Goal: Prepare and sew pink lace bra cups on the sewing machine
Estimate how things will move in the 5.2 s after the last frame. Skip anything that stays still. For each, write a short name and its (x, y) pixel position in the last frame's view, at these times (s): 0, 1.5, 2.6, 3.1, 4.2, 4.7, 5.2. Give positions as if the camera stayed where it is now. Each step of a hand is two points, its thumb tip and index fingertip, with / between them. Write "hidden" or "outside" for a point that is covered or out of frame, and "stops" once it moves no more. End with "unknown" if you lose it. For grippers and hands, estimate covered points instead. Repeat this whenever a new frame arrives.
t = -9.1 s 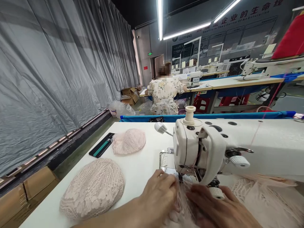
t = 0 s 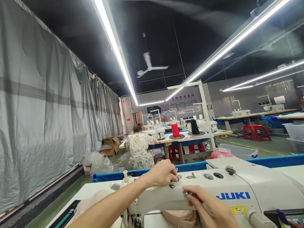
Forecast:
pink sewing thread: (180, 180) (169, 170) (175, 178) (173, 178) (168, 175) (167, 175) (165, 177)
left hand: (175, 181)/(175, 179) (168, 163)/(170, 170) (167, 180)/(166, 179) (164, 176)/(166, 180) (178, 192)/(180, 196) (176, 188)/(178, 194) (175, 189)/(178, 191)
right hand: (191, 193)/(183, 190) (172, 181)/(169, 174) (185, 177)/(182, 183) (186, 178)/(184, 185) (173, 169)/(176, 174) (173, 171)/(177, 175) (173, 173)/(174, 179)

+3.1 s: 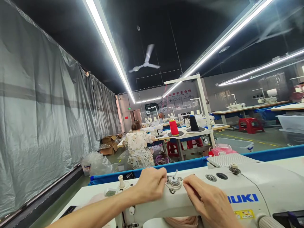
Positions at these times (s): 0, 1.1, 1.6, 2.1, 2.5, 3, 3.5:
pink sewing thread: (174, 181) (168, 177) (166, 177) (165, 180) (175, 177) (181, 178) (176, 177)
left hand: (164, 179)/(166, 182) (180, 196)/(181, 201) (177, 193)/(180, 200) (176, 194)/(179, 196) (179, 193)/(177, 179) (189, 199)/(177, 179) (186, 196)/(176, 178)
right hand: (187, 182)/(186, 189) (173, 170)/(176, 175) (173, 172)/(177, 177) (173, 175)/(175, 182) (181, 171)/(178, 176) (192, 178)/(188, 178) (231, 154)/(234, 152)

